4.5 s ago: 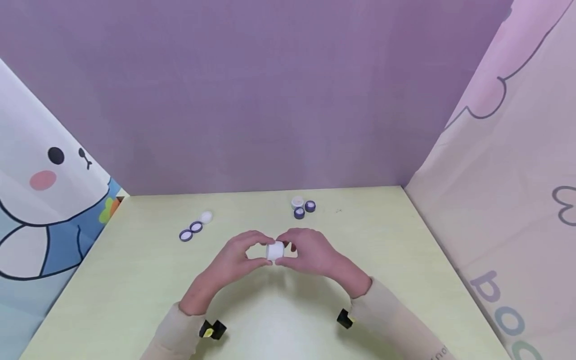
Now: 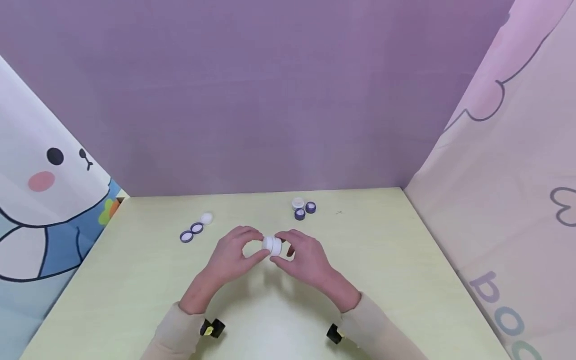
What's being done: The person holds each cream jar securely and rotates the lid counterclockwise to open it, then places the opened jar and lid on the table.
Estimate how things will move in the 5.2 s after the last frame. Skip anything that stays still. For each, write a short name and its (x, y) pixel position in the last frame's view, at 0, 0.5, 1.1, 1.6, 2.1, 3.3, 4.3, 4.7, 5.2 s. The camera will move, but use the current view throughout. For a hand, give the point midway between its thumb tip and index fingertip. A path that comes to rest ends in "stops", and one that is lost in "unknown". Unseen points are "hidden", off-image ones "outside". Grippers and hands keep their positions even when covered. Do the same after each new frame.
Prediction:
white jar lid: (268, 244) (266, 245) (268, 245) (272, 246) (272, 247) (271, 251) (268, 252) (262, 251) (250, 250)
left hand: (265, 247) (264, 247) (267, 248) (270, 244) (271, 249) (269, 253) (267, 256) (262, 252) (250, 253)
right hand: (271, 250) (268, 249) (272, 250) (275, 250) (275, 252) (276, 255) (274, 258) stops

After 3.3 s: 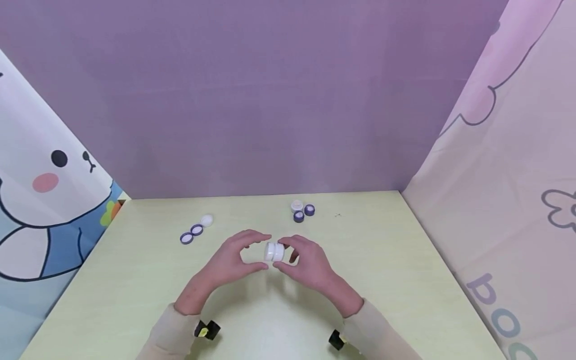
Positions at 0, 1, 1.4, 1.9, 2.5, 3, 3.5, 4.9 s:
white jar lid: (269, 251) (267, 252) (261, 251) (248, 250) (239, 250) (221, 247) (212, 245) (202, 237)
left hand: (268, 253) (266, 256) (261, 253) (248, 253) (240, 253) (223, 249) (211, 246) (201, 238)

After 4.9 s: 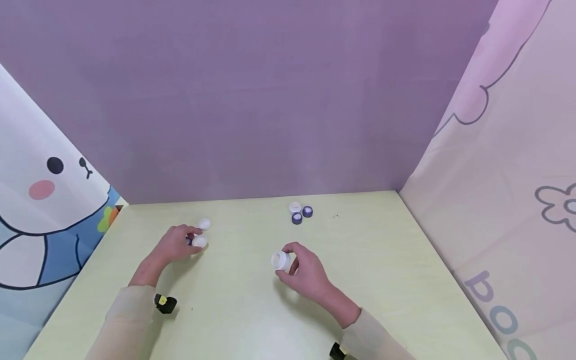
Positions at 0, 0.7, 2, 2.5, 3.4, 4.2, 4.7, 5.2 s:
white cream jar: (281, 261) (281, 261) (285, 259) (284, 260) (296, 248) (308, 230) (314, 218) (318, 214)
left hand: (199, 241) (200, 241) (199, 240) (206, 248) (248, 284) (267, 301) (278, 296) (292, 276)
right hand: (278, 264) (279, 264) (281, 261) (280, 263) (292, 252) (305, 232) (311, 221) (315, 217)

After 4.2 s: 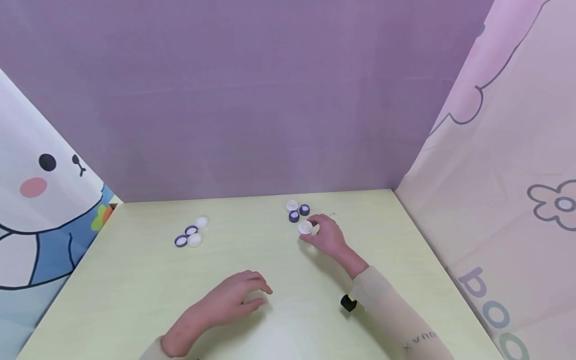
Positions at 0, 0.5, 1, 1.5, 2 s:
white cream jar: (305, 228) (311, 216) (316, 212) (317, 212) (320, 210)
left hand: (265, 299) (276, 294) (290, 274) (304, 269) (303, 267)
right hand: (302, 231) (308, 219) (312, 215) (314, 214) (317, 212)

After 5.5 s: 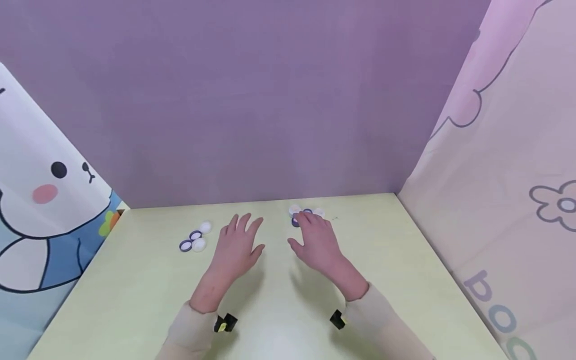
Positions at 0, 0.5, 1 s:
left hand: (260, 233) (254, 238) (250, 242)

